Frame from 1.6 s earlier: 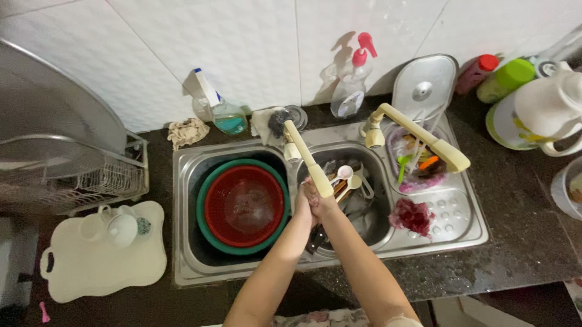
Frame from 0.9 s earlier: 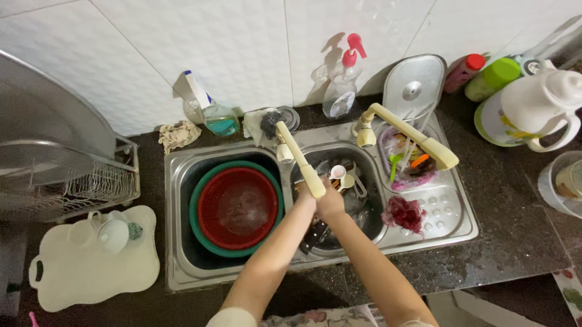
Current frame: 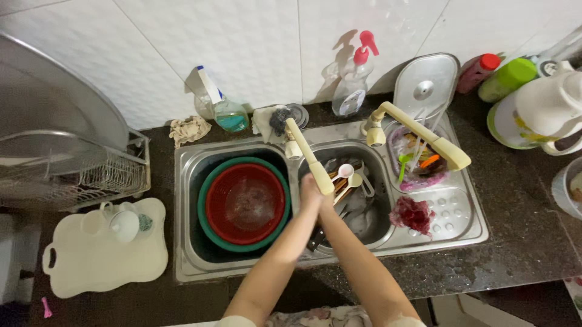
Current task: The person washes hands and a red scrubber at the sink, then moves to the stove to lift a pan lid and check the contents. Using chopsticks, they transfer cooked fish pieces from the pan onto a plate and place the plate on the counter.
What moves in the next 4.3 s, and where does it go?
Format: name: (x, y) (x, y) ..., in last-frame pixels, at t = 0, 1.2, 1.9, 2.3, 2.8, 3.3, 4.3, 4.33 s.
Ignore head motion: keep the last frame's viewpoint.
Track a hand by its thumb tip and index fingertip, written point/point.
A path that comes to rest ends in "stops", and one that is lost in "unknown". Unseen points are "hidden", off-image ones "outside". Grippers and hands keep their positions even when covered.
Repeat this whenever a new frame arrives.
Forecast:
left hand: (320, 177)/(323, 176) (324, 179)/(328, 176) (325, 196)/(321, 190) (325, 185)/(320, 176) (338, 185)/(333, 174) (328, 182)/(338, 184) (323, 175)/(327, 171) (323, 176)/(325, 172)
right hand: (315, 181)/(310, 182) (322, 192)/(325, 183) (319, 184)/(318, 183) (328, 184)/(318, 178) (320, 184)/(323, 181) (329, 172)/(322, 170) (323, 178)/(322, 173) (321, 178)/(320, 173)

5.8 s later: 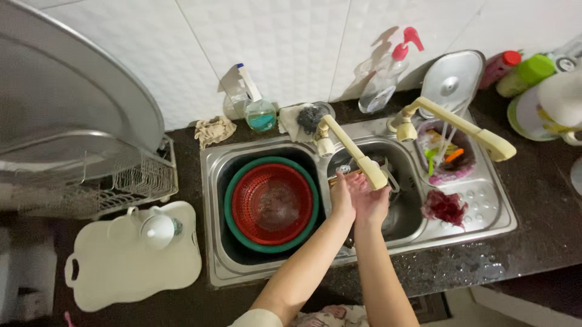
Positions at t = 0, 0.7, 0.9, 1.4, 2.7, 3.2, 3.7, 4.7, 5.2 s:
cream tap knob: (325, 147) (325, 147) (327, 140) (328, 147) (317, 140) (317, 140) (317, 140) (322, 145) (314, 142)
left hand: (337, 172)/(356, 177) (308, 156)/(315, 151) (301, 170)/(307, 165) (288, 178)/(297, 191) (331, 202)/(326, 157) (262, 162)/(305, 144) (248, 161)/(288, 139) (266, 187)/(283, 179) (343, 179)/(339, 173)
right hand: (389, 188)/(378, 175) (344, 149)/(341, 147) (331, 152)/(342, 149) (345, 154)/(333, 155) (340, 171)/(322, 143) (371, 166)/(331, 138) (374, 163)/(335, 135) (330, 145)/(326, 144) (339, 162)/(334, 158)

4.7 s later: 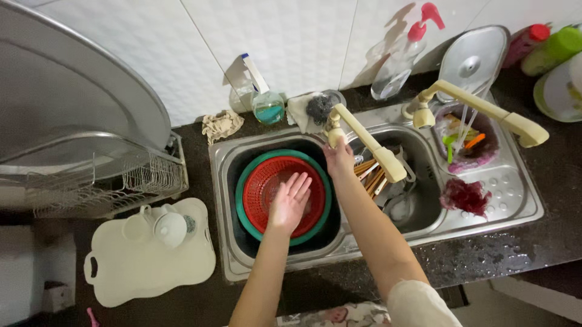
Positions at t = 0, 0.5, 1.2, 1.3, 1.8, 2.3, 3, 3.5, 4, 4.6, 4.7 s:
left hand: (281, 183)/(297, 174) (358, 170)/(353, 165) (365, 162)/(366, 160) (364, 161)/(366, 160) (365, 170)/(370, 170) (346, 169)/(351, 170) (362, 160)/(358, 165) (360, 165)/(359, 169) (335, 164)/(352, 168) (316, 154)/(330, 156) (317, 153)/(332, 144)
right hand: (342, 136)/(338, 136) (353, 153)/(347, 149) (360, 167)/(356, 166) (359, 168)/(354, 167) (352, 165)/(344, 167) (347, 180)/(349, 182) (357, 189)/(356, 179) (392, 180)/(379, 179) (394, 172)/(379, 160) (362, 147)/(355, 148) (355, 144)/(348, 142)

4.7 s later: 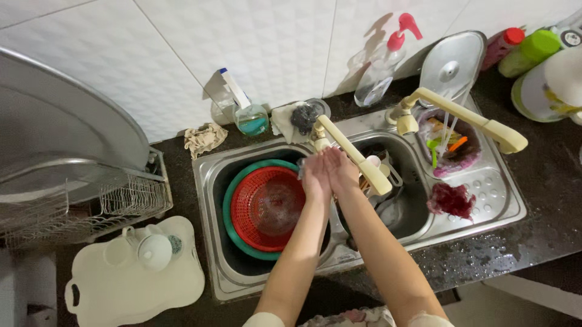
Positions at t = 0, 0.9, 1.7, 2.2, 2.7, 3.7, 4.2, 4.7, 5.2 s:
left hand: (305, 163)/(319, 153) (302, 174)/(301, 179) (320, 232)/(313, 209) (524, 286)/(541, 269) outside outside outside outside outside
right hand: (342, 153)/(335, 151) (319, 173)/(300, 181) (353, 212)/(354, 201) (537, 314)/(560, 310) outside outside outside outside outside

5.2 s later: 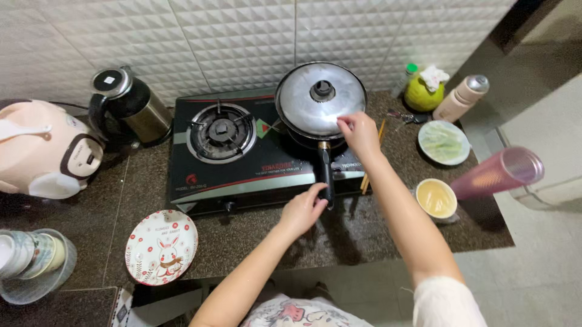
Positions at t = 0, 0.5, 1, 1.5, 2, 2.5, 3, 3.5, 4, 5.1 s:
left hand: (325, 204)/(324, 186) (328, 206)/(326, 187) (327, 205)/(325, 186) (341, 211)/(338, 198) (342, 221)/(338, 207) (341, 212)/(336, 184) (343, 212)/(336, 177) (346, 217)/(339, 185) (346, 213)/(335, 180) (275, 213)/(257, 197)
right hand: (339, 123)/(340, 119) (314, 100)/(328, 89) (315, 97)/(330, 89) (319, 112)/(327, 89) (320, 123)/(324, 103) (324, 127)/(329, 105) (326, 125)/(330, 103) (323, 122)/(329, 99) (317, 106)/(327, 86) (310, 96)/(320, 83)

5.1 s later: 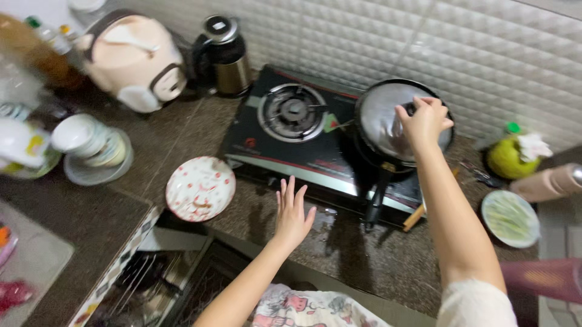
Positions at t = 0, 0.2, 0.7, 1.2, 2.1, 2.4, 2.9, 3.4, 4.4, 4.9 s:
red mesh scrubber: (11, 295) (11, 295) (11, 295) (11, 295) (41, 275) (58, 280) outside outside outside outside
left hand: (313, 208)/(303, 186) (292, 208)/(280, 188) (189, 217)/(165, 206) (107, 298)/(72, 305) outside outside outside outside outside outside
right hand: (394, 111)/(409, 102) (341, 121)/(348, 109) (210, 188)/(210, 180) (139, 241)/(140, 239) (58, 278)/(54, 251) (59, 277)/(67, 260) outside outside outside outside

